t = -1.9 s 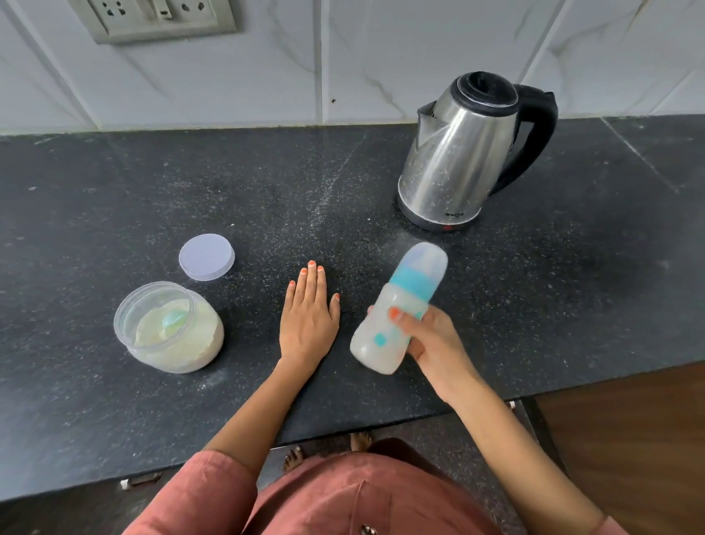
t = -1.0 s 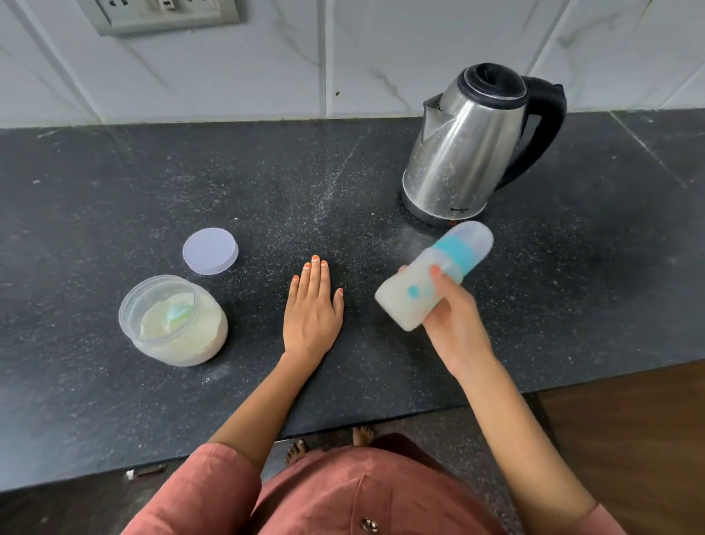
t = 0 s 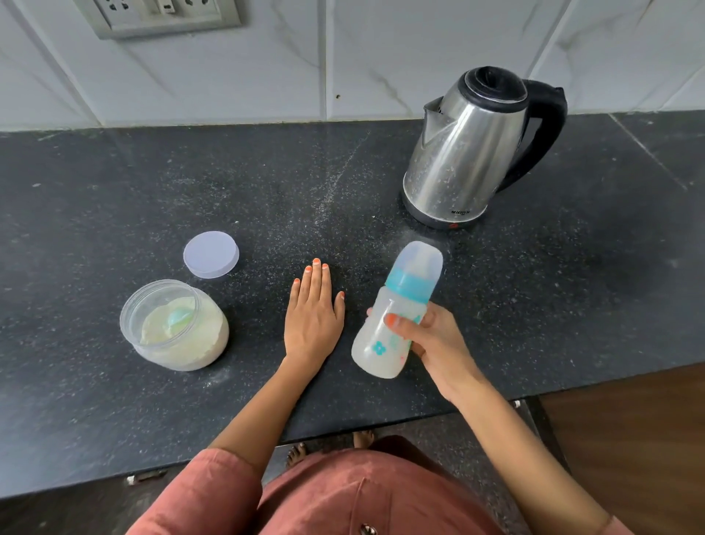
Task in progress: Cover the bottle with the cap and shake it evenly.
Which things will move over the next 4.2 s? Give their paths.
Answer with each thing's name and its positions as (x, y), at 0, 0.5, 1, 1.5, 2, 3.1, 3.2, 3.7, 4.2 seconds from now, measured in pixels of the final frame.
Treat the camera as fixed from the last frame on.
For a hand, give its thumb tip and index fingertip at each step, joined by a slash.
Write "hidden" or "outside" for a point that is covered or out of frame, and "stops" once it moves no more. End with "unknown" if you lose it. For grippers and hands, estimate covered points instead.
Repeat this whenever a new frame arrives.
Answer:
baby bottle with blue collar and clear cap: (398, 309) (431, 285) (434, 279) (398, 310) (434, 285) (406, 292) (442, 264) (427, 280) (444, 272)
right hand: (381, 320)/(379, 300) (426, 271)/(416, 266) (425, 270)/(419, 261) (387, 315)/(382, 296) (454, 256)/(401, 258) (404, 315)/(393, 279) (435, 280)/(419, 244) (415, 299)/(403, 262) (426, 287)/(426, 247)

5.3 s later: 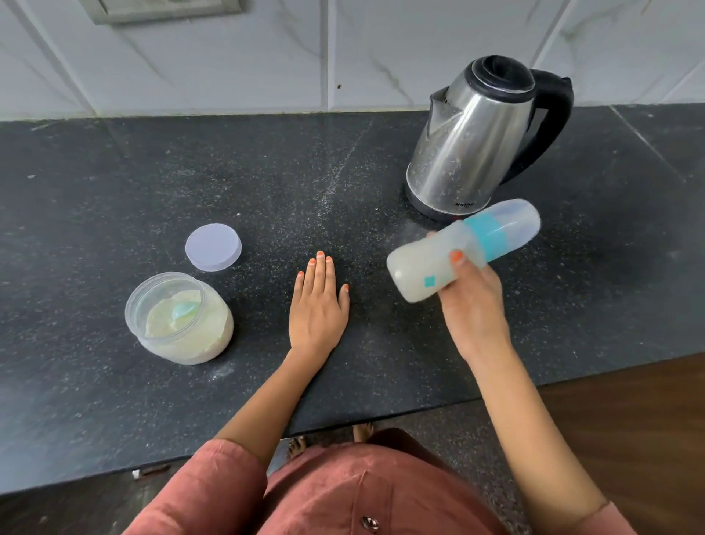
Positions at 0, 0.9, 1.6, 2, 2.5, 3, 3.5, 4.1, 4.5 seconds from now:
baby bottle with blue collar and clear cap: (463, 249) (408, 287) (415, 286) (428, 279) (463, 251) (416, 288) (445, 269) (407, 306) (416, 297)
right hand: (458, 256)/(443, 229) (404, 301)/(393, 270) (421, 295)/(396, 264) (433, 285)/(413, 257) (470, 252)/(448, 233) (419, 293)/(402, 270) (457, 269)/(433, 248) (412, 318)/(391, 293) (409, 318)/(403, 288)

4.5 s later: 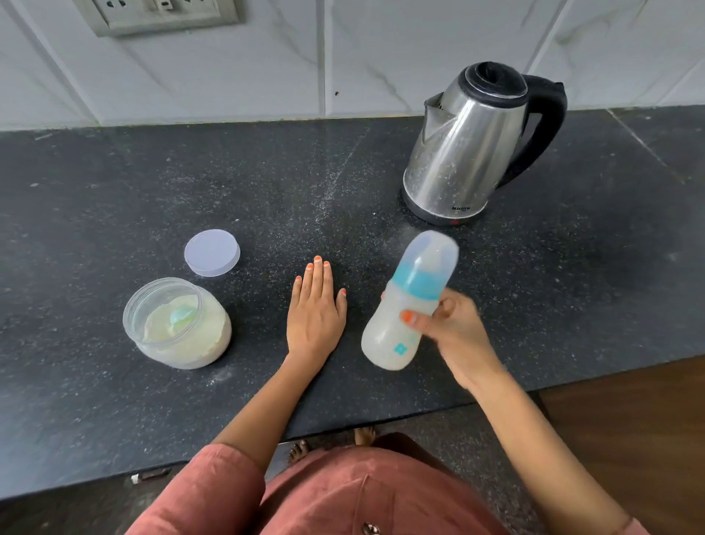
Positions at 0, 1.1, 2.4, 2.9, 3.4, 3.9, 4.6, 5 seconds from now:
baby bottle with blue collar and clear cap: (410, 300) (429, 276) (411, 287) (428, 276) (429, 272) (415, 281) (413, 287) (425, 279)
right hand: (403, 321)/(397, 292) (431, 282)/(414, 260) (414, 283)/(397, 269) (437, 265)/(415, 253) (434, 265)/(420, 253) (406, 277)/(399, 270) (416, 294)/(401, 272) (429, 283)/(408, 262)

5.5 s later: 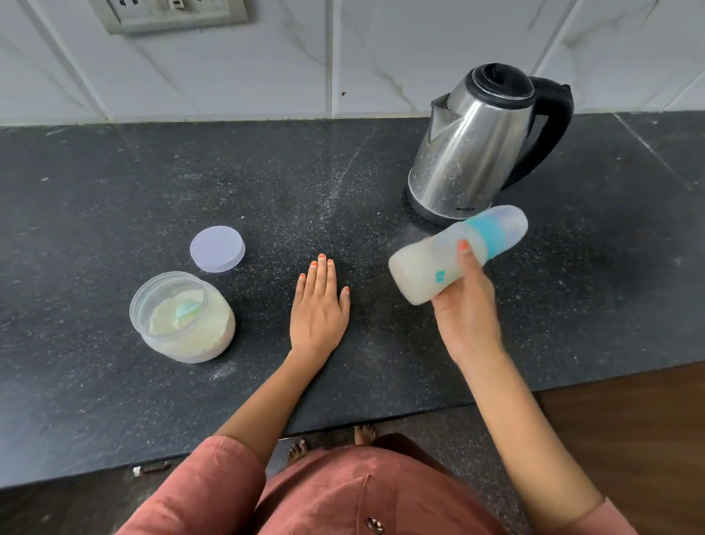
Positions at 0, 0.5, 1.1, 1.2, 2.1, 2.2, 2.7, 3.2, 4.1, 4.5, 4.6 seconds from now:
baby bottle with blue collar and clear cap: (456, 254) (402, 293) (467, 252) (419, 282) (429, 277) (430, 269) (456, 260) (459, 258) (411, 288) (428, 269) (443, 254)
right hand: (457, 248)/(443, 235) (399, 296)/(384, 279) (471, 242)/(450, 231) (416, 281)/(402, 267) (464, 251)/(414, 248) (428, 270)/(412, 252) (457, 255)/(449, 241) (455, 249)/(449, 235) (400, 295)/(402, 275) (419, 276)/(416, 259) (436, 257)/(433, 241)

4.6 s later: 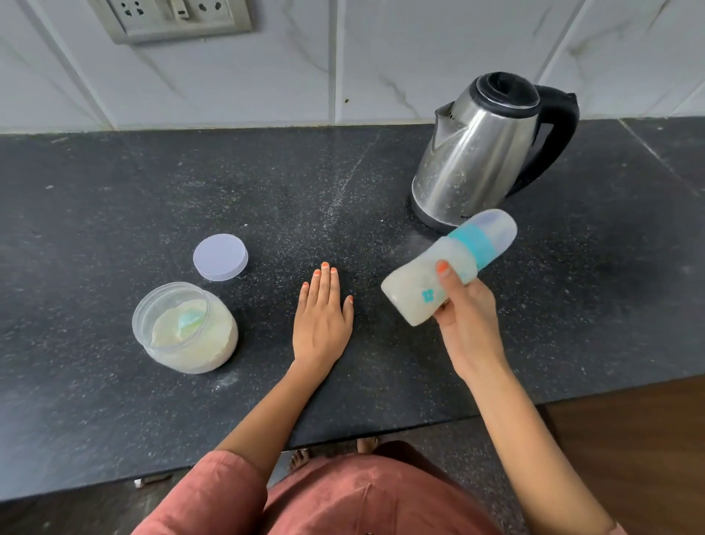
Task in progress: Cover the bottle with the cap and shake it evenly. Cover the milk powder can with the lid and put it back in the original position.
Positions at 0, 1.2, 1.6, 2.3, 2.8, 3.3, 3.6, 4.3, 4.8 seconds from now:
baby bottle with blue collar and clear cap: (448, 266) (412, 295) (418, 296) (397, 224) (345, 186) (327, 184) stops
left hand: (347, 294)/(329, 263) (348, 294)/(329, 263) (347, 294)/(330, 263) (347, 295)/(329, 275) (345, 294)/(329, 281) (342, 288)/(329, 282) (348, 291)/(331, 268) (251, 248)/(251, 224) (181, 352)/(137, 276)
right hand: (442, 270)/(438, 253) (402, 302)/(407, 283) (407, 304)/(409, 286) (377, 235)/(391, 216) (331, 201)/(350, 181) (315, 202)/(331, 179) (321, 210)/(338, 177) (269, 231)/(267, 220) (206, 282)/(207, 232)

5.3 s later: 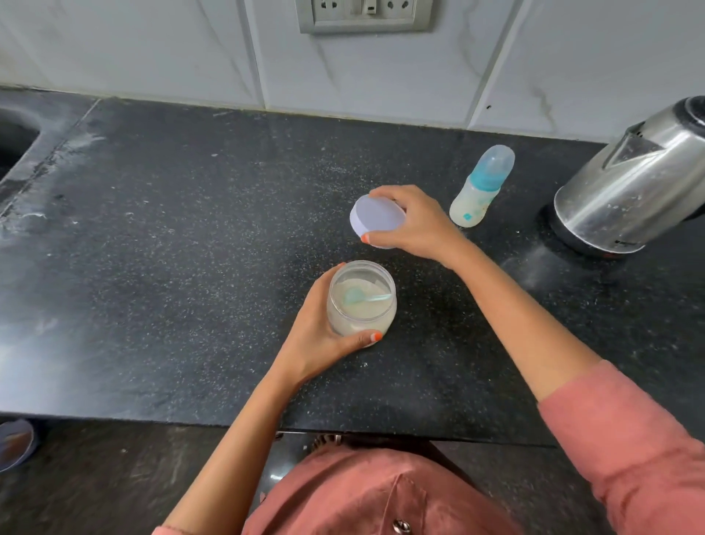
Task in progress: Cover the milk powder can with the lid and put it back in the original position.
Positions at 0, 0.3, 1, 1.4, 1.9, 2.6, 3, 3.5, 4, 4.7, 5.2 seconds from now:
clear milk powder jar: (361, 303) (360, 313) (354, 319) (357, 322) (356, 322) (357, 320) (357, 320) (356, 322) (354, 320) (362, 320) (366, 239)
round lavender jar lid: (378, 220) (365, 280) (358, 287) (360, 294) (358, 293) (357, 288) (357, 288) (355, 292) (356, 291) (365, 292) (370, 207)
left hand: (383, 334)/(348, 264) (379, 334)/(347, 265) (381, 342)/(350, 269) (378, 341)/(349, 271) (380, 342)/(348, 270) (382, 342)/(354, 269) (383, 343)/(352, 269) (381, 344)/(355, 274) (384, 338)/(363, 274) (367, 350)/(343, 276) (367, 264)/(347, 203)
right hand: (362, 237)/(369, 190) (353, 315)/(347, 246) (336, 321)/(356, 256) (362, 327)/(324, 271) (365, 324)/(325, 264) (331, 312)/(350, 253) (332, 312)/(345, 252) (332, 318)/(336, 253) (343, 318)/(325, 271) (364, 353)/(376, 272) (370, 259)/(379, 200)

